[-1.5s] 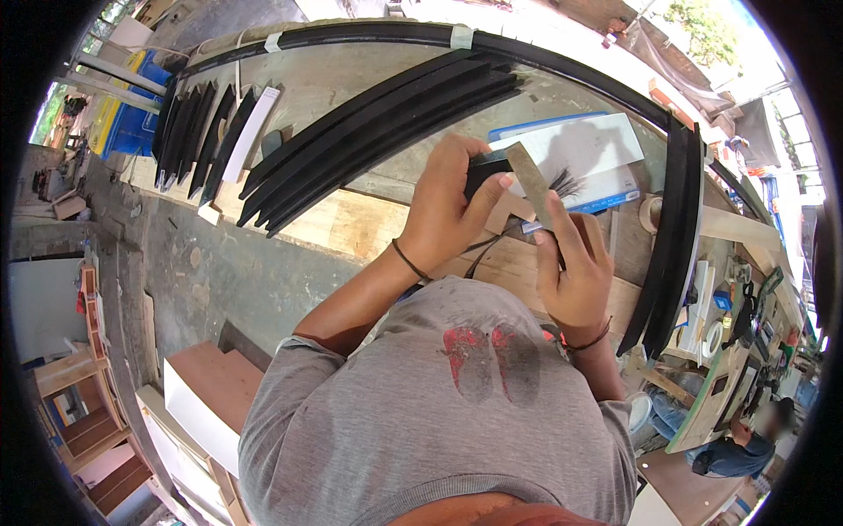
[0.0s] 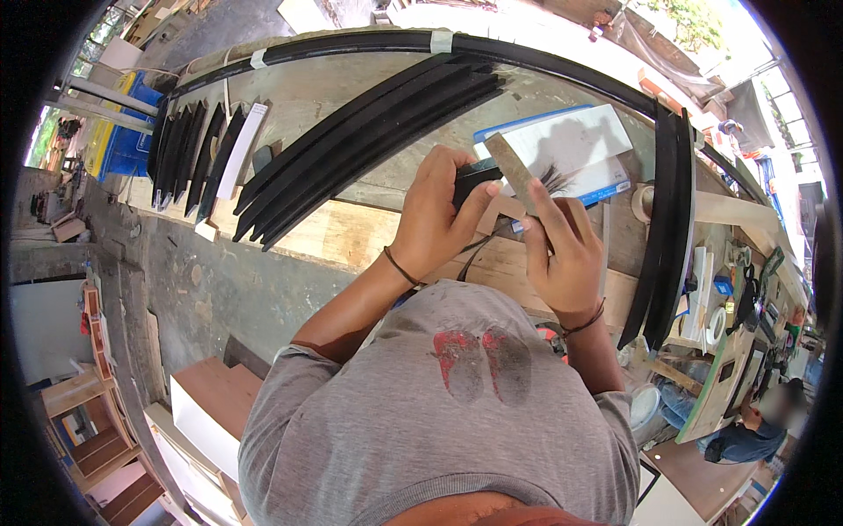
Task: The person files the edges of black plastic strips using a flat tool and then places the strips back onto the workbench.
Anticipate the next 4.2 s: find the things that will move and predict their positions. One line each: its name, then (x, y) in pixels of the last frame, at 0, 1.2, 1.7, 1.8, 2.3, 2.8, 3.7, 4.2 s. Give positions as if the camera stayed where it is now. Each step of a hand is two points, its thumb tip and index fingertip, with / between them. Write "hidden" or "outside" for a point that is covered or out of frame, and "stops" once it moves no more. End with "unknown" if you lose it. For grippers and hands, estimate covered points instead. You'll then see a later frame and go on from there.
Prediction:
flat metal file: (523, 187) (533, 198) (527, 206) (527, 207) (477, 212) (430, 196) (457, 182) (430, 201)
long black mitered strip: (472, 184) (402, 237) (402, 242) (403, 241) (421, 194) (419, 192) (460, 198) (445, 184)
left hand: (493, 188)/(472, 169) (425, 168)/(432, 168) (408, 169)/(420, 178) (412, 170)/(422, 180) (417, 194)/(416, 159) (397, 191)/(388, 177) (333, 168)/(365, 169) (391, 190)/(367, 134)
right hand: (531, 223)/(529, 181) (535, 229)/(541, 187) (528, 237)/(534, 195) (526, 238)/(534, 196) (486, 249)/(484, 208) (440, 232)/(433, 190) (460, 216)/(464, 172) (455, 240)/(444, 192)

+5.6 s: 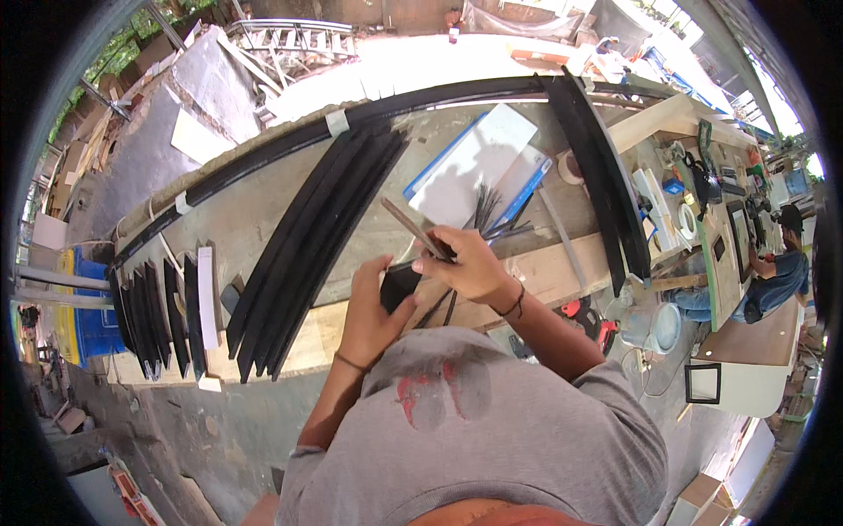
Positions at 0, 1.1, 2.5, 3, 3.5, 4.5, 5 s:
flat metal file: (421, 237) (536, 249) (601, 291) (591, 295) (568, 293) (451, 215) (439, 230)
long black mitered strip: (398, 289) (447, 276) (588, 169) stops
long black mitered strip: (335, 246) (335, 246) (335, 246) (314, 258) (344, 255) (406, 269) (402, 268)
left hand: (413, 299)/(387, 256) (425, 290)/(419, 284) (328, 254)/(317, 246) (317, 251)/(312, 252) (317, 281)/(331, 287) (389, 354)/(373, 350) (420, 278)/(405, 244)
right hand: (418, 266)/(423, 247) (527, 221)/(518, 226) (638, 288)/(627, 281) (630, 286)/(622, 286) (610, 278)/(603, 278) (438, 186)/(424, 196) (423, 226)/(404, 235)

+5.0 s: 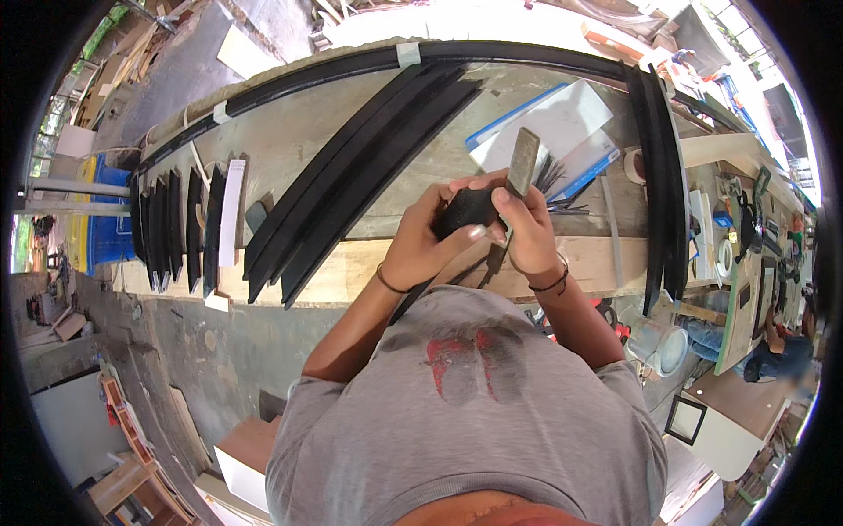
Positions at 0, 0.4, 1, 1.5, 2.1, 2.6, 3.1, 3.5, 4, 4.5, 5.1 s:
flat metal file: (514, 192) (524, 236) (496, 208) (490, 218) (462, 218) (468, 227) (473, 248) (471, 235) (475, 233) (479, 215) (497, 220)
long black mitered strip: (458, 221) (433, 210) (413, 195) (418, 224) (433, 243) (434, 251) (434, 255) (438, 254) (429, 247) (426, 241) (430, 240)
left hand: (477, 236)/(467, 196) (457, 204)/(438, 190) (434, 186)/(419, 183) (440, 220)/(414, 209) (451, 237)/(425, 224) (453, 250)/(424, 233) (455, 252)/(426, 237) (460, 254)/(432, 238) (451, 248)/(423, 234) stops
right hand: (499, 183)/(474, 187) (553, 182)/(517, 185) (513, 254)/(505, 196) (512, 253)/(492, 206) (500, 254)/(473, 212) (507, 256)/(477, 217) (513, 269)/(482, 235) (508, 258)/(480, 222) (507, 266)/(480, 226) (504, 252)/(484, 214) (522, 257)/(505, 216)

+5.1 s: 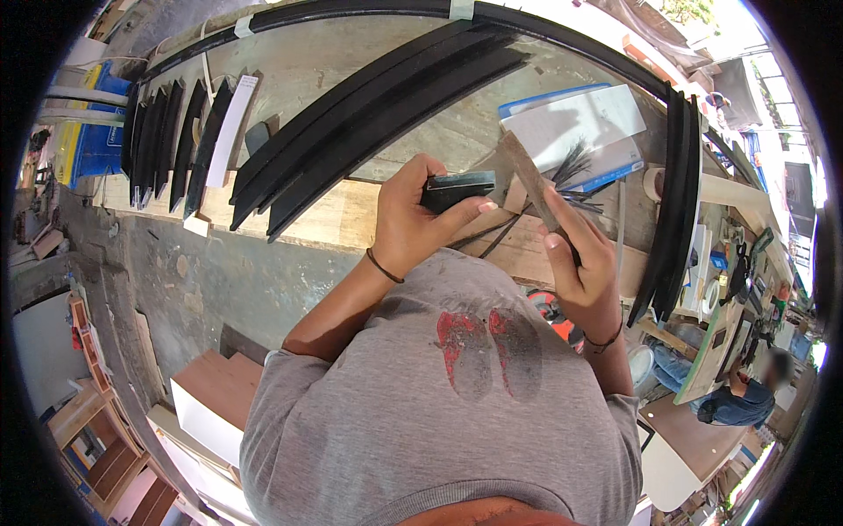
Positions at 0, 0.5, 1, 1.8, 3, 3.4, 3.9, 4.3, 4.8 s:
flat metal file: (537, 193) (512, 198) (529, 180) (525, 186) (552, 191) (576, 205) (562, 219) (582, 207) (546, 197)
long black mitered strip: (448, 196) (448, 189) (459, 188) (458, 195) (419, 246) (441, 252) (459, 266) (485, 253) (488, 228)
left hand: (480, 204)/(445, 184) (485, 192)/(440, 173) (490, 193)/(447, 174) (489, 205)/(448, 185) (461, 176)/(453, 158) (462, 137)/(489, 159) (504, 183)/(497, 167) (498, 167)/(497, 163) (483, 151)/(489, 158)
right hand: (554, 239)/(548, 191) (535, 243)/(524, 197) (549, 226)/(538, 181) (541, 227)/(533, 180) (562, 232)/(558, 192) (582, 241)/(581, 203) (571, 256)/(570, 217) (586, 244)/(585, 205) (554, 240)/(551, 195)

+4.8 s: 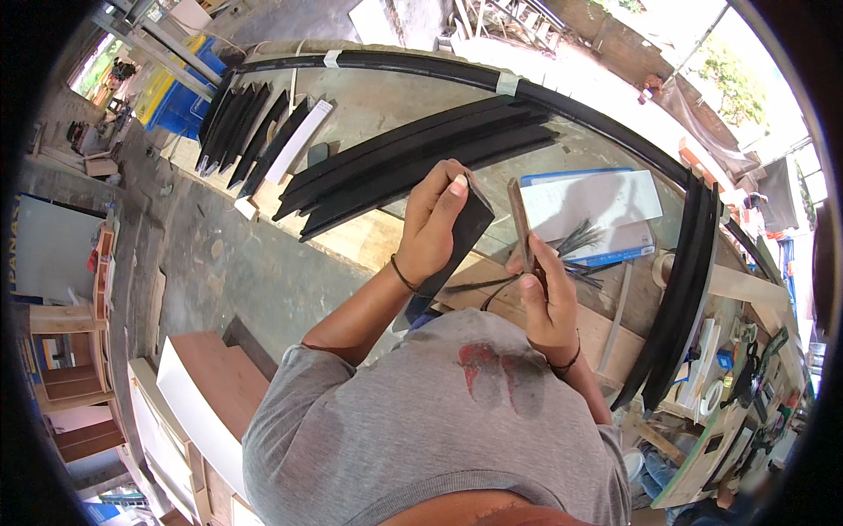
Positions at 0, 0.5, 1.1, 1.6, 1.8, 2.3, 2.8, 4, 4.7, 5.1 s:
flat metal file: (524, 239) (522, 218) (536, 238) (530, 241) (540, 255) (538, 241) (550, 259) (558, 229) (554, 243) (541, 246)
long black mitered strip: (458, 243) (483, 199) (487, 230) (497, 234) (504, 239) (510, 233) (509, 240) (526, 238) (450, 268) (446, 281)
left hand: (459, 178)/(472, 192) (485, 187)/(480, 190) (508, 224)/(503, 221) (500, 228)/(494, 228) (501, 231)/(494, 232) (507, 225)/(498, 228) (509, 230)/(499, 231) (520, 241)/(514, 236) (459, 210)/(471, 232) (450, 259)/(463, 242)
right hand: (525, 278)/(529, 239) (526, 259)/(521, 217) (557, 272)/(540, 231) (555, 274)/(534, 238) (561, 283)/(541, 248) (561, 280)/(543, 240) (566, 289)/(549, 250) (574, 262)/(559, 223) (567, 277)/(557, 232) (556, 285)/(547, 240)

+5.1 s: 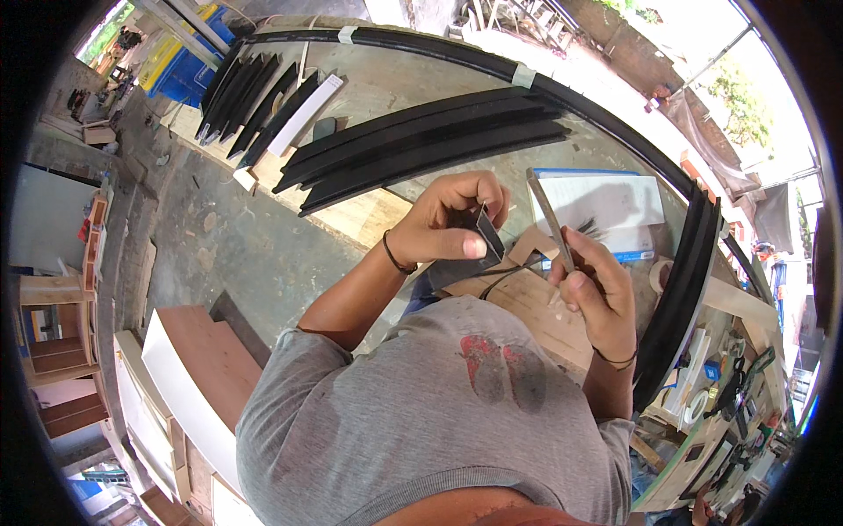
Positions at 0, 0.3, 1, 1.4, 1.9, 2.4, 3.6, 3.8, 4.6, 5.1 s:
flat metal file: (557, 237) (555, 234) (535, 248) (545, 249) (544, 249) (526, 240) (562, 250) (561, 238) (536, 227) (526, 223)
long black mitered strip: (465, 263) (466, 256) (482, 245) (486, 249) (484, 253) (482, 256) (443, 258) (455, 266) (488, 263) (468, 254)
left hand: (475, 240)/(482, 225) (480, 211)/(485, 217) (519, 268)/(515, 237) (515, 266)/(503, 215) (509, 254)/(486, 189) (507, 244)/(484, 187) (520, 205)/(511, 179) (535, 217)/(533, 190) (551, 199)/(546, 210) (516, 187)/(515, 194)
right hand: (570, 277)/(564, 232) (567, 276)/(561, 232) (551, 282)/(538, 242) (559, 279)/(548, 240) (545, 290)/(543, 246) (535, 281)/(535, 239) (552, 280)/(561, 239) (525, 260)/(557, 217) (491, 249)/(523, 214) (483, 243)/(517, 209)

